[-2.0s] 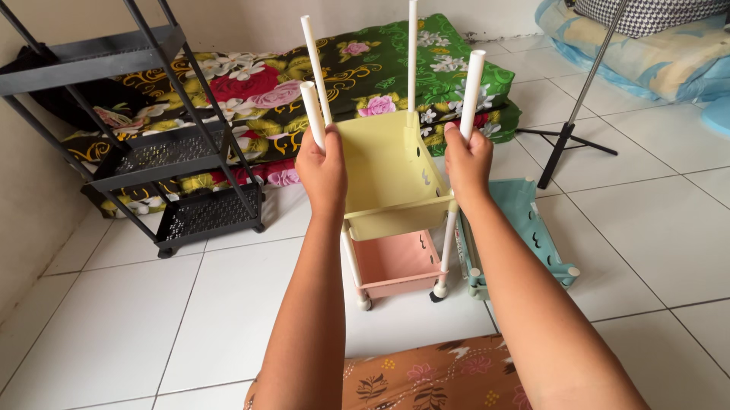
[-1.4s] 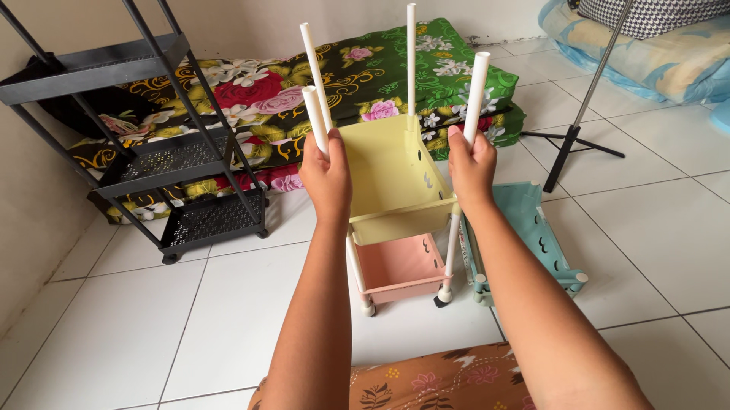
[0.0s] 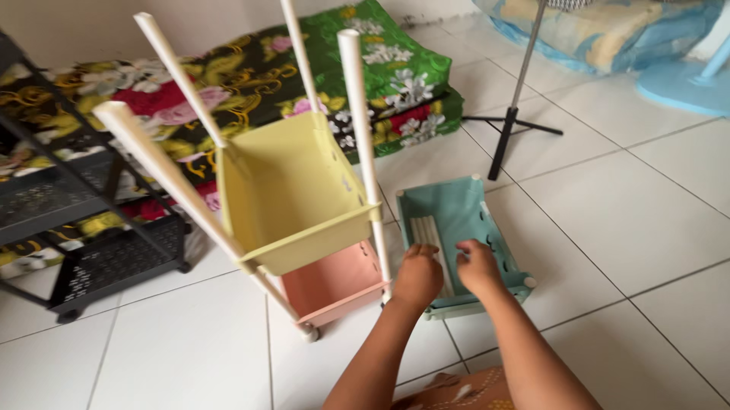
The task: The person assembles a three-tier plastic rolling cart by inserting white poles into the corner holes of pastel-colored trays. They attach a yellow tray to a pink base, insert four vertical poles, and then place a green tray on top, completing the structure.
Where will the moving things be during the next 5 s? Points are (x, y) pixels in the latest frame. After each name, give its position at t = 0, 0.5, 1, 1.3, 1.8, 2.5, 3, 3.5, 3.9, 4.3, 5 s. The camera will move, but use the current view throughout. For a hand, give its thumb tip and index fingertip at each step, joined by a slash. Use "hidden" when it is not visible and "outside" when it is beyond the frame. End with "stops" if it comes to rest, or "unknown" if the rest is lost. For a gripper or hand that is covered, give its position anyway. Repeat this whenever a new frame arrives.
bundle of short white poles: (429, 245) (427, 244) (440, 246) (452, 208) (392, 236) (274, 139) (299, 194) (297, 191) (280, 211) stops
left hand: (434, 260)/(438, 246) (446, 270)/(417, 248) (449, 277)/(419, 261) (452, 255)/(426, 225) (405, 289)/(362, 257) (307, 176)/(261, 157) (328, 217)/(293, 197) (313, 215)/(292, 203) (341, 215)/(341, 194) (439, 294)/(407, 276) (435, 272)/(418, 265)
right hand: (461, 260)/(461, 253) (445, 277)/(440, 278) (439, 261)/(434, 271) (448, 240)/(445, 244) (401, 292)/(400, 271) (291, 166)/(297, 171) (318, 211)/(327, 213) (313, 205)/(322, 206) (373, 215)/(359, 204) (503, 270)/(540, 268) (531, 260)/(539, 264)

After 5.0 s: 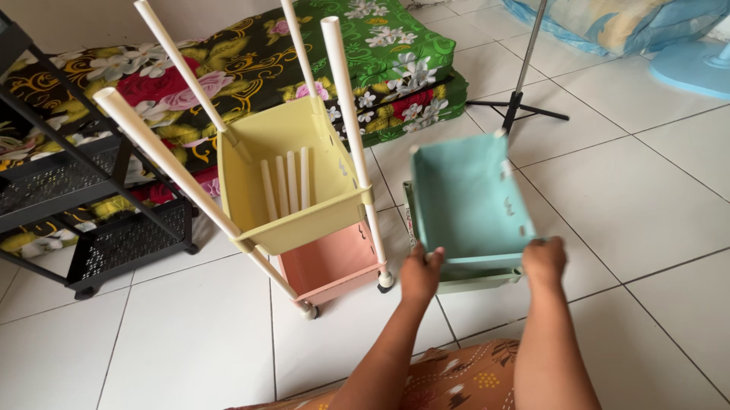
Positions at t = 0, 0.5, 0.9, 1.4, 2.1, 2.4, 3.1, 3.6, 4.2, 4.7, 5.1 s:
teal plastic tray: (470, 203) (615, 220) (634, 240) (647, 251) stops
light green plastic tray: (470, 277) (470, 277) (470, 277) (470, 277) (482, 210) (501, 188) (499, 238) (585, 245) (669, 252) (517, 30) outside
left hand: (442, 247)/(425, 240) (555, 249)/(534, 232) (558, 266)/(545, 248) (564, 255)/(560, 233) (425, 267)/(422, 251) (434, 246)/(419, 227) (438, 227)/(415, 195) (468, 199)/(408, 163) (517, 237)/(451, 196) (386, 20)/outside outside
right hand: (539, 238)/(547, 243) (679, 285)/(694, 299) (682, 306)/(691, 317) (638, 265)/(671, 254) (505, 263)/(508, 260) (540, 255)/(546, 247) (582, 243)/(582, 231) (639, 255)/(636, 238) (508, 163)/(510, 158) (560, 58)/(568, 23) outside

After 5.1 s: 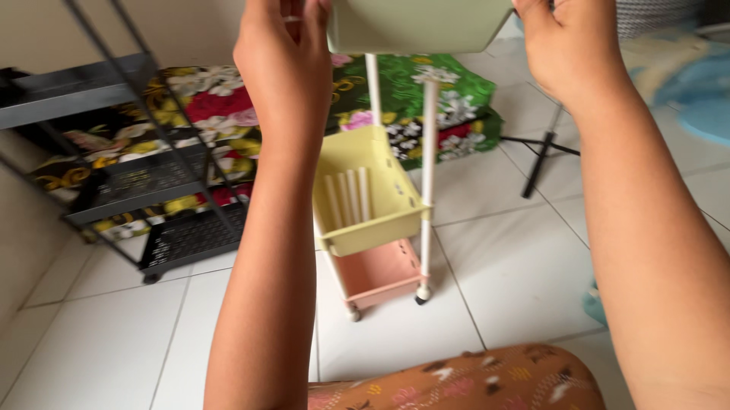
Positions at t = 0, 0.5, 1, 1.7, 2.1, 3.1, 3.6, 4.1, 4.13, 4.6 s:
light green plastic tray: (416, 17) (352, 37) (350, 48) (354, 64) stops
left hand: (316, 1)/(303, 4) (294, 75)/(275, 83) (297, 91)/(283, 97) (290, 95)/(277, 103) (289, 95)/(277, 103) (288, 95)/(276, 101) (287, 94)/(274, 100) (286, 95)/(274, 100) (286, 95)/(273, 100) (286, 96)/(280, 102)
right hand: outside/(527, 1) (445, 29)/(428, 22) (441, 54)/(429, 45) (436, 69)/(461, 27) (442, 80)/(454, 49) (444, 87)/(459, 38) stops

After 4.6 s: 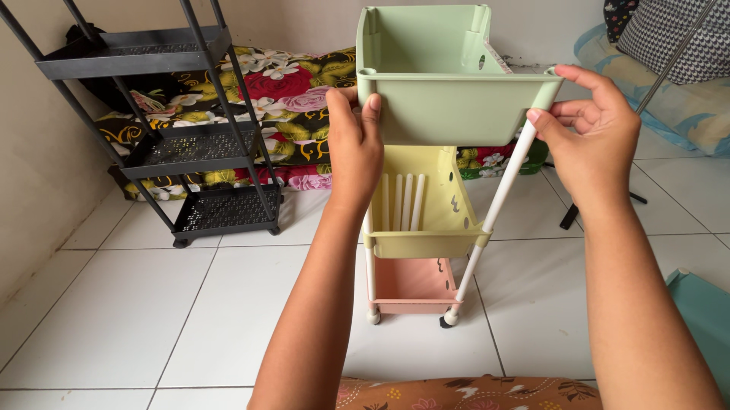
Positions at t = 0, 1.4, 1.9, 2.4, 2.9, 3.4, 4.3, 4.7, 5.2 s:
rolling cart with pink and yellow trays: (422, 221) (423, 219) (423, 219) (422, 219) (424, 219) (423, 221) (393, 225) (416, 214) (391, 213)
light green plastic tray: (444, 75) (440, 76) (439, 76) (438, 77) (438, 77) (438, 80) (429, 73) (435, 74) (392, 77)
left hand: (373, 97)/(363, 101) (367, 112)/(361, 101) (369, 114)/(357, 100) (369, 112)/(358, 103) (374, 114)/(366, 66) (373, 122)/(366, 78) (464, 148)/(446, 82) (352, 144)/(326, 72) (370, 116)/(378, 70)
right hand: (531, 113)/(556, 69) (525, 104)/(558, 78) (525, 104)/(560, 76) (522, 105)/(558, 80) (522, 105)/(555, 79) (520, 108)/(553, 82) (470, 117)/(463, 91) (504, 128)/(534, 88) (491, 139)/(511, 105)

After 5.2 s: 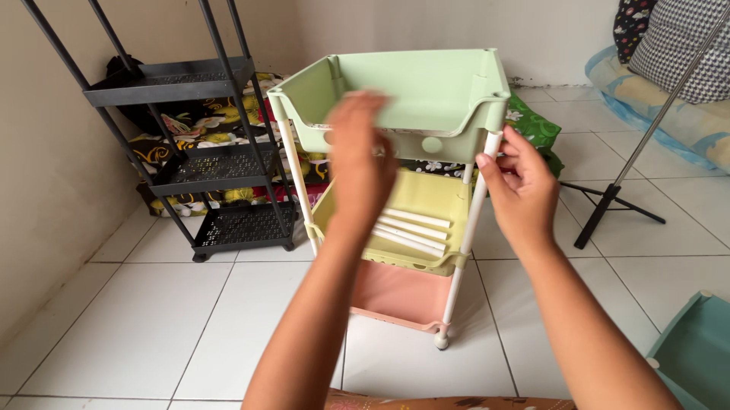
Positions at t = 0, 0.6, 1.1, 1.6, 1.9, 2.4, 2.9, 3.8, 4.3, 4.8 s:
rolling cart with pink and yellow trays: (394, 228) (378, 233) (375, 233) (375, 233) (404, 232) (415, 230) (416, 229) (415, 233) (413, 234) (418, 238)
light green plastic tray: (394, 102) (378, 104) (375, 106) (375, 105) (415, 97) (431, 98) (431, 97) (433, 99) (433, 99) (445, 102)
left hand: (372, 138)/(378, 98) (474, 117)/(472, 97) (479, 125)/(468, 101) (480, 127)/(465, 103) (454, 130)/(447, 107) (378, 125)/(372, 96) (379, 136)/(366, 94) (368, 136)/(357, 91) (367, 136)/(356, 90) (381, 139)/(365, 89)
right hand: (486, 158)/(505, 127) (464, 155)/(471, 133) (466, 156)/(468, 138) (467, 157)/(466, 140) (450, 163)/(457, 145) (507, 138)/(548, 108) (515, 113)/(524, 102) (514, 121)/(525, 84) (513, 124)/(524, 89) (420, 127)/(406, 87)

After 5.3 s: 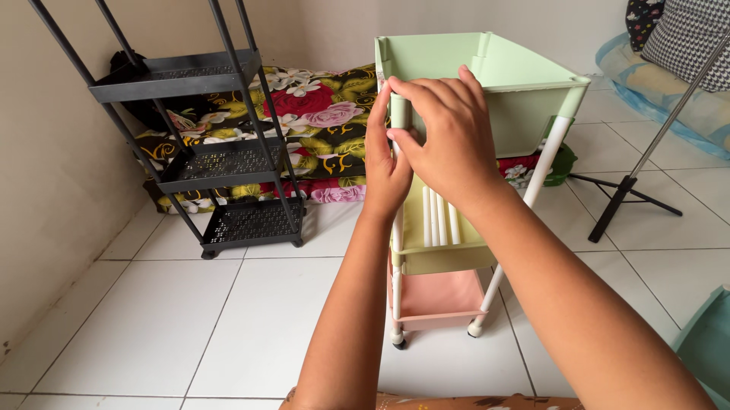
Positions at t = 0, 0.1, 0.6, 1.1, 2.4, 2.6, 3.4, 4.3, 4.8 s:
rolling cart with pink and yellow trays: (447, 236) (447, 236) (448, 236) (449, 236) (458, 226) (453, 231) (401, 247) (359, 267) (339, 286)
light green plastic tray: (477, 91) (477, 91) (477, 91) (477, 93) (473, 89) (468, 91) (484, 126) (471, 235) (449, 274)
left hand: (408, 129)/(386, 86) (407, 127)/(386, 85) (412, 129)/(387, 109) (409, 139)/(392, 136) (411, 134)/(433, 92) (397, 150)/(371, 132) (433, 155)/(423, 126) (419, 291)/(402, 282) (384, 307)/(376, 315)
right hand: (395, 135)/(394, 83) (395, 134)/(395, 82) (396, 134)/(393, 86) (398, 120)/(392, 91) (558, 107)/(571, 89) (555, 109)/(568, 88) (552, 178)/(567, 159) (482, 302)/(500, 289) (467, 336)/(475, 329)

